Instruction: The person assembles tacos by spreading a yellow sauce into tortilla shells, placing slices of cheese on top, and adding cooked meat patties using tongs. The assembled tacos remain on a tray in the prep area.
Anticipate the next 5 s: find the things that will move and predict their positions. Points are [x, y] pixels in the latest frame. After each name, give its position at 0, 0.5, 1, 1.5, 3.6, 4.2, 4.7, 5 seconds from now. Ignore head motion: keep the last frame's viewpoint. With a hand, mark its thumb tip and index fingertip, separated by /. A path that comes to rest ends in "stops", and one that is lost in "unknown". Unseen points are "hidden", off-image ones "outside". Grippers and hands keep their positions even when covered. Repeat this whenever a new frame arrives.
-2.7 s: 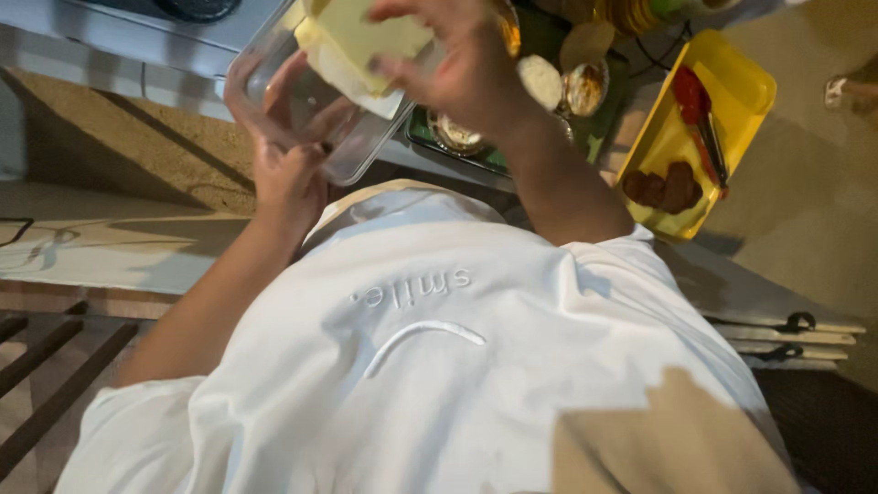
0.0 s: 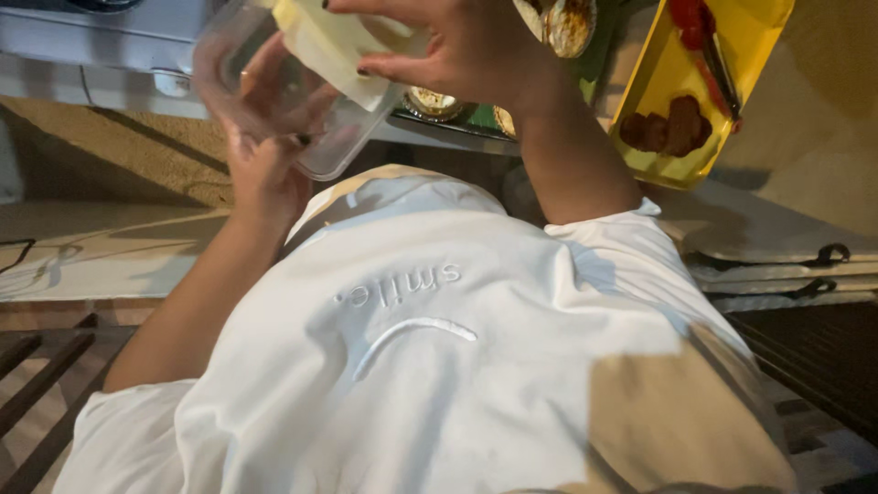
clear plastic container: [305, 69] [314, 61] [290, 35] [299, 44] [364, 73] [362, 71] [357, 74] [350, 75]
stack of cheese slices: [343, 38] [333, 27] outside [330, 1] [388, 39] [396, 45] stops
left hand: [296, 140]/[235, 51] [310, 130]/[221, 36] [272, 137]/[196, 54] [287, 125]/[201, 41] [332, 161]/[266, 53] [331, 149]/[266, 47] [328, 157]/[263, 48] [309, 146]/[266, 49]
right hand: [379, 73]/[363, 20] [364, 53]/[367, 37] unknown

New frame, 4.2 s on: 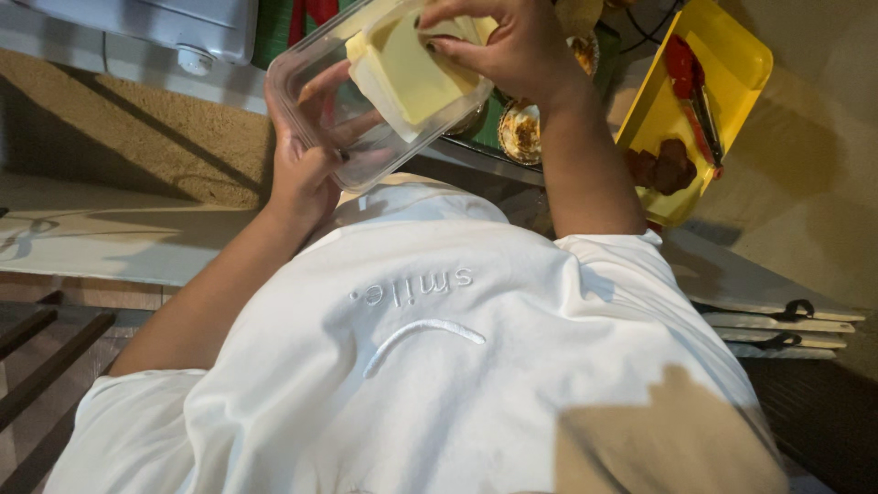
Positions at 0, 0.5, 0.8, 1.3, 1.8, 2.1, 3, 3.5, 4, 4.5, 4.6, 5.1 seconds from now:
clear plastic container: [380, 85] [375, 86] [370, 86] [364, 87] [360, 81] [360, 81] [378, 82] [389, 78] [404, 82] [408, 93] stops
stack of cheese slices: [414, 66] [410, 69] [413, 69] [406, 69] [403, 63] [401, 63] [415, 61] [427, 60] [441, 60] [438, 70] [430, 74] [434, 84]
left hand: [342, 151]/[294, 52] [339, 158]/[291, 52] [325, 145]/[294, 53] [320, 146]/[289, 50] [318, 143]/[288, 48] [317, 145]/[288, 44] [332, 139]/[299, 42] [332, 135]/[311, 26] [361, 148]/[319, 39] [370, 170]/[323, 65] stops
right hand: [433, 47]/[426, 20] [435, 89]/[414, 27] [448, 112]/[410, 48] [456, 110]/[424, 71] [444, 102]/[428, 73] [447, 98]/[431, 77] unknown

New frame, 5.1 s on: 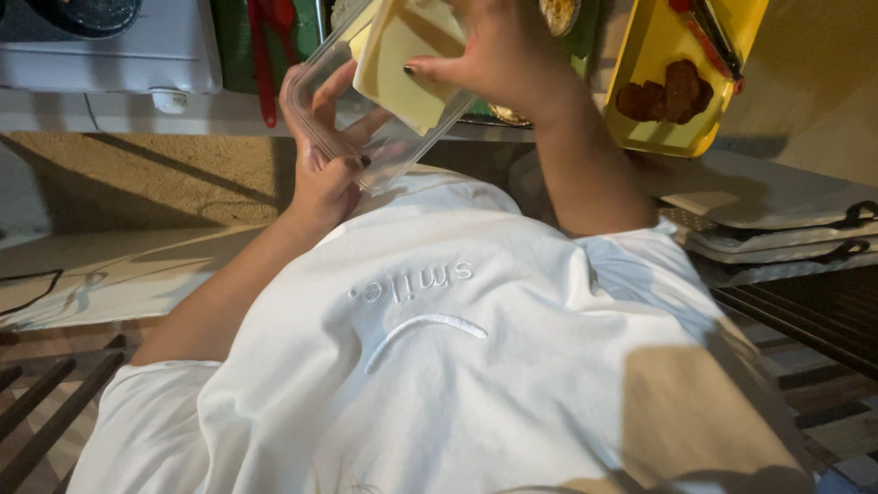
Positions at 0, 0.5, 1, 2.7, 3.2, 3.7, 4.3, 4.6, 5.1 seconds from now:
clear plastic container: [384, 85] [385, 89] [387, 88] [346, 50] [328, 70] [345, 87] [360, 82] [358, 77] [289, 87]
stack of cheese slices: [409, 66] [409, 69] [410, 74] [371, 36] [357, 53] [367, 66] [358, 56] [366, 65] [305, 59]
left hand: [359, 164]/[303, 69] [361, 167]/[305, 66] [358, 163]/[307, 61] [302, 147]/[249, 51] [297, 165]/[243, 77] [330, 157]/[265, 71] [344, 154]/[280, 66] [345, 150]/[284, 61] [292, 174]/[225, 115]

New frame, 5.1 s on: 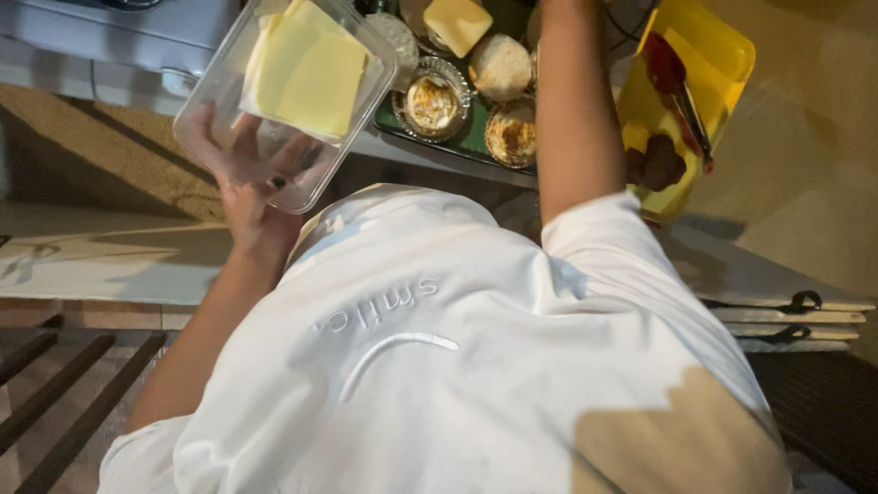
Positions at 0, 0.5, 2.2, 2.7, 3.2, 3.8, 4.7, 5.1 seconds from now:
clear plastic container: [285, 96] [322, 91] [259, 79] [259, 82] [317, 97] [370, 92] [382, 84] [368, 73]
stack of cheese slices: [307, 71] [345, 66] [297, 64] [295, 63] [350, 80] [400, 99] [409, 93] [398, 65]
cheese slice: hidden hidden hidden [423, 108] [451, 123] stops
left hand: [272, 183]/[211, 112] [307, 174]/[237, 92] [215, 142]/[172, 39] [214, 145]/[165, 38] [263, 154]/[232, 53] [325, 146]/[290, 28] [332, 142]/[301, 25] [307, 147]/[281, 31]

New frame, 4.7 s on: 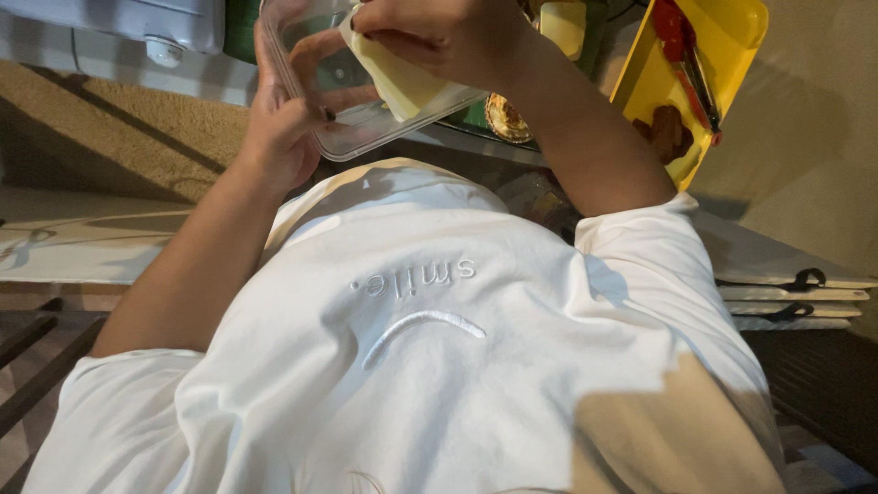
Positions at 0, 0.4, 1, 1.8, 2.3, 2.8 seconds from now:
clear plastic container: [373, 62] [359, 50] [354, 59] [439, 89] [489, 93] [432, 43]
stack of cheese slices: [401, 71] [389, 42] [383, 40] [472, 84] [529, 97] [476, 53]
cheese slice: hidden hidden hidden [505, 83] [557, 119] [580, 134]
left hand: [324, 122]/[290, 1] [300, 127]/[270, 8] [312, 130]/[262, 28] [379, 138]/[376, 29] [423, 144]/[427, 38] [380, 85]/[406, 103]

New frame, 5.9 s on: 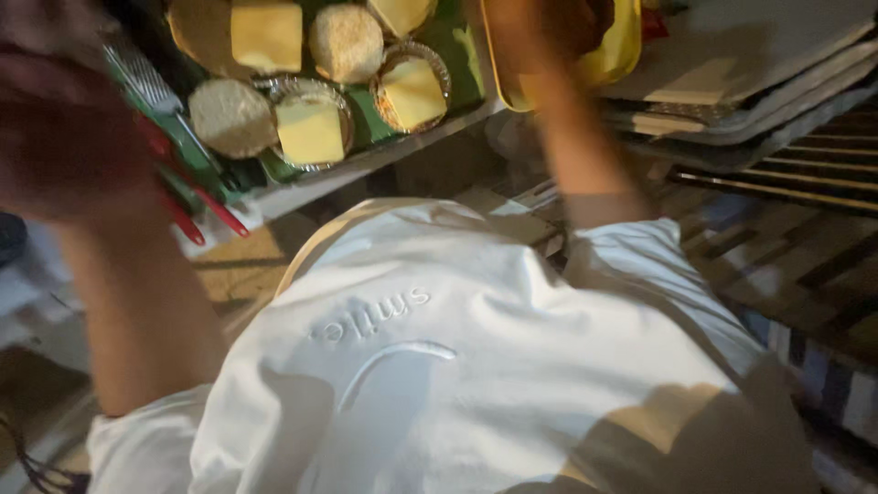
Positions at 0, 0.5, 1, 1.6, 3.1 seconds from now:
red and steel tongs: hidden hidden hidden [742, 10] [639, 13]
left hand: outside [91, 158]/[101, 107] [455, 57]/[445, 11] [467, 25]/outside [85, 134]/[78, 89]

